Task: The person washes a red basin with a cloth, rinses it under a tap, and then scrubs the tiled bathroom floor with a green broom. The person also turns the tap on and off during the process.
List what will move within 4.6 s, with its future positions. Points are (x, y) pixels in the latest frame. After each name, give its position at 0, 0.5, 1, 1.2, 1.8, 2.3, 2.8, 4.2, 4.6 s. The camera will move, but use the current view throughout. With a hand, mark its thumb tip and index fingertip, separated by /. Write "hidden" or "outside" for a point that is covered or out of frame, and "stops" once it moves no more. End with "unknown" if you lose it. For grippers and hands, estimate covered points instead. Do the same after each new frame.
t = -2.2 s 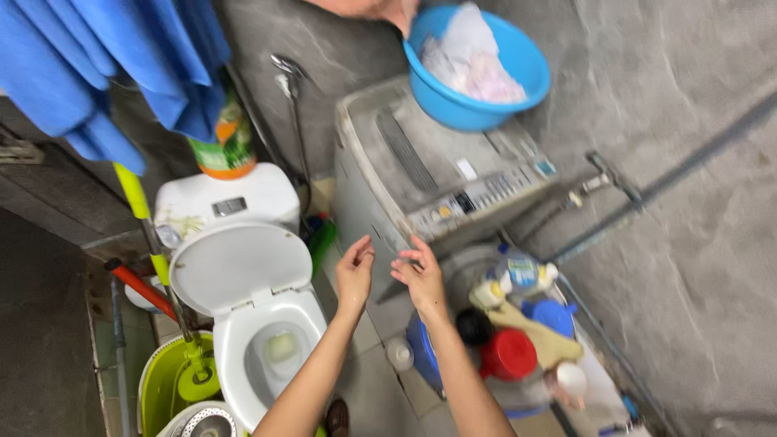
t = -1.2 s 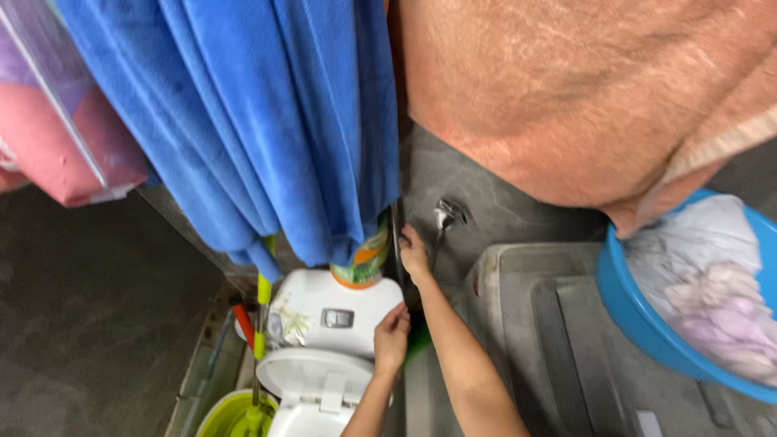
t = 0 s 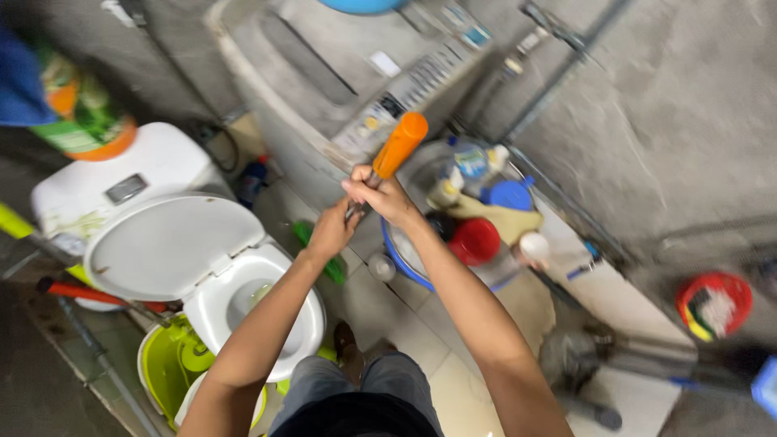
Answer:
green broom with orange-tipped handle: (352, 211) (465, 276) (540, 355) (564, 376) (538, 361) (588, 377) (540, 328) outside outside
left hand: (359, 213)/(357, 195) (487, 302)/(488, 280) (577, 383)/(581, 382) (619, 419)/(624, 416) (575, 398)/(572, 391) (640, 412)/(641, 406) (581, 361)/(590, 356) outside outside
right hand: (345, 184)/(361, 195) (526, 280)/(530, 287) (633, 420)/outside outside outside outside (666, 371)/(670, 378) outside outside

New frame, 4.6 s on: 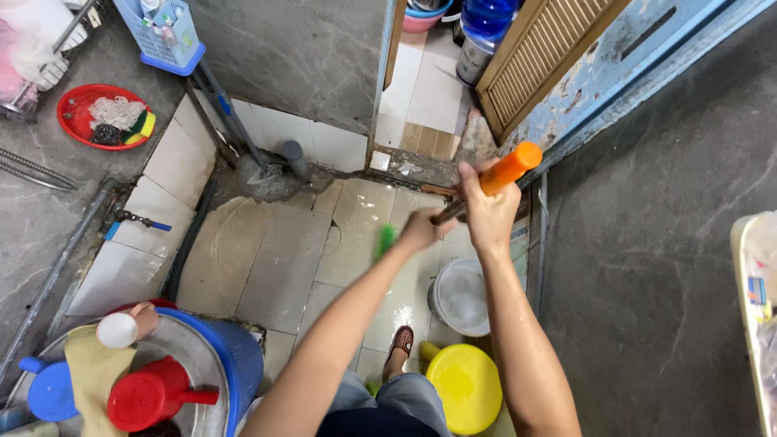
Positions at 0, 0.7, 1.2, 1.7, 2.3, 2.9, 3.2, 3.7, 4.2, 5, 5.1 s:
green broom with orange-tipped handle: (442, 216) (427, 216) (459, 195) (446, 203) (492, 213) (483, 191) (440, 214) (365, 222) (287, 299) (303, 304) (279, 281)
left hand: (453, 223)/(448, 223) (429, 217)/(433, 213) (466, 195)/(463, 192) (443, 208)/(447, 204) (500, 211)/(500, 190) (482, 197)/(487, 190) (452, 215)/(450, 206) (381, 216)/(375, 212) (302, 284)/(296, 276) (336, 262)/(327, 251) (337, 266)/(324, 250)
right hand: (459, 175)/(464, 184) (464, 200)/(471, 208) (447, 163)/(457, 165) (476, 190)/(487, 200) (501, 182)/(513, 186) (543, 178)/(550, 184) (448, 183)/(454, 187) (376, 209)/(392, 212) (241, 281)/(254, 263) (251, 314)/(275, 307) (241, 295)/(271, 294)

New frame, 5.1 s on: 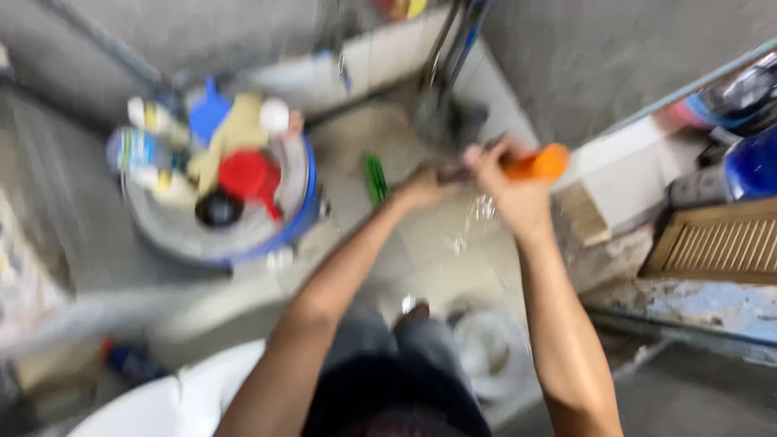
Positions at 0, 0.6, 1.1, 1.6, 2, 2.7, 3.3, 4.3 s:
green broom with orange-tipped handle: (439, 177) (375, 256) (402, 242) (365, 248) (399, 227) (406, 230) (348, 185) (332, 142)
left hand: (464, 205)/(458, 187) (388, 253)/(388, 252) (426, 236)/(426, 234) (377, 240)/(377, 239) (421, 218)/(417, 211) (424, 225)/(411, 216) (371, 196)/(368, 189) (361, 154)/(365, 134)
right hand: (466, 159)/(478, 178) (405, 207)/(423, 219) (419, 248)/(434, 249) (376, 218)/(393, 226) (409, 238)/(432, 238) (412, 258)/(427, 249) (372, 166)/(387, 169) (317, 144)/(337, 136)

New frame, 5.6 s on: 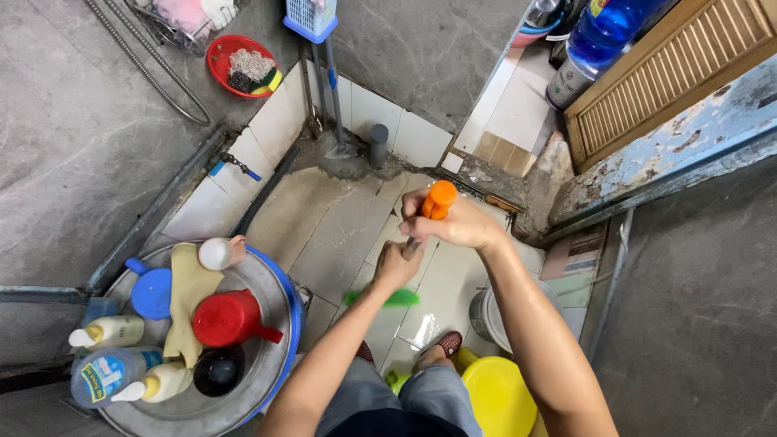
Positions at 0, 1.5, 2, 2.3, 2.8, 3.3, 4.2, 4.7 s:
green broom with orange-tipped handle: (407, 252) (307, 159) (295, 148) (296, 160) (356, 154) (307, 187) (311, 167) (312, 157)
left hand: (423, 244)/(413, 259) (328, 177)/(327, 173) (322, 168)/(326, 161) (325, 175)/(330, 170) (383, 166)/(382, 166) (328, 202)/(333, 199) (346, 180)/(344, 183) (340, 172)/(339, 174)
right hand: (410, 228)/(421, 223) (346, 164)/(347, 162) (341, 155)/(341, 154) (341, 175)/(337, 175) (469, 181)/(467, 185) (341, 209)/(337, 208) (337, 187)/(341, 182) (331, 172)/(330, 163)

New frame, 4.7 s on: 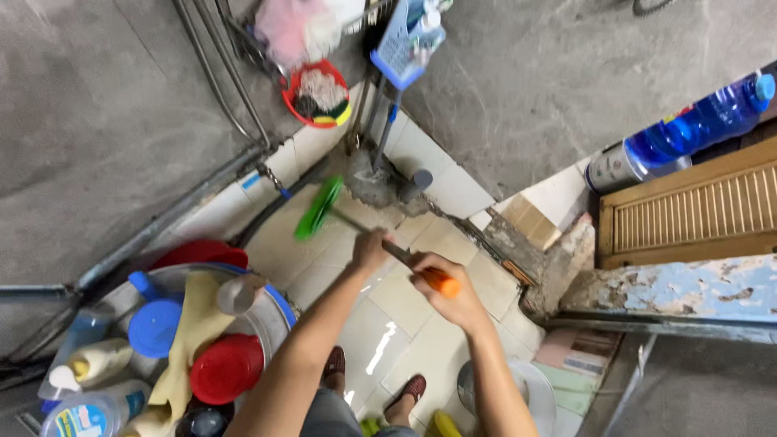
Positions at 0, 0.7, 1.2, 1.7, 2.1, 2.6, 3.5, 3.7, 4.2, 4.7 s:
green broom with orange-tipped handle: (379, 240) (426, 272) (409, 287) (432, 322) (394, 341) (429, 344) (401, 331) (428, 373) (389, 368) (435, 375)
left hand: (394, 247)/(392, 247) (431, 265)/(425, 261) (415, 272)/(405, 271) (447, 305)/(439, 292) (405, 313)/(398, 308) (451, 319)/(440, 319) (419, 323)/(410, 321) (446, 347)/(440, 345) (397, 343)/(404, 335) (457, 361)/(458, 342)
right hand: (416, 288)/(417, 279) (467, 263)/(479, 259) (429, 358)/(441, 348) (483, 348)/(493, 342) (398, 421)/(404, 415) outside outside outside outside outside

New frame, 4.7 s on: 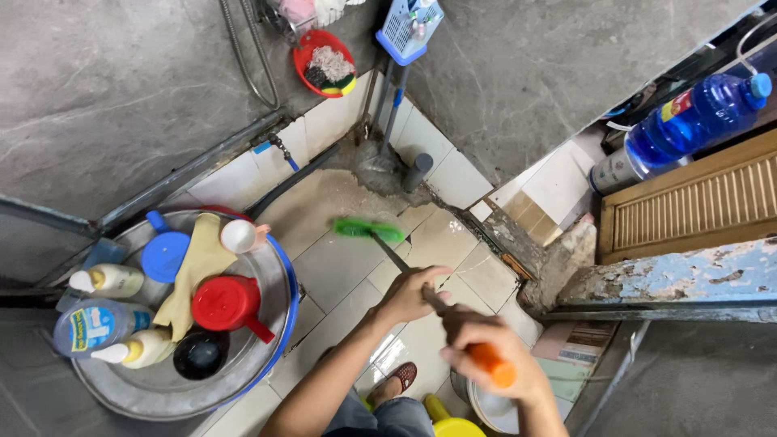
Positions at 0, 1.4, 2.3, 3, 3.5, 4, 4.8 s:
green broom with orange-tipped handle: (420, 285) (408, 297) (435, 284) (440, 195) (433, 212) (407, 170) (375, 179)
left hand: (443, 292)/(444, 276) (419, 298)/(423, 290) (454, 282)/(457, 274) (444, 195)/(442, 189) (437, 215)/(432, 211) (417, 175)/(421, 169) (377, 198)/(382, 182)
right hand: (446, 353)/(466, 353) (418, 339)/(429, 335) (462, 313)/(479, 312) (458, 213)/(467, 206) (448, 229)/(448, 224) (427, 145)/(440, 151) (342, 206)/(355, 193)

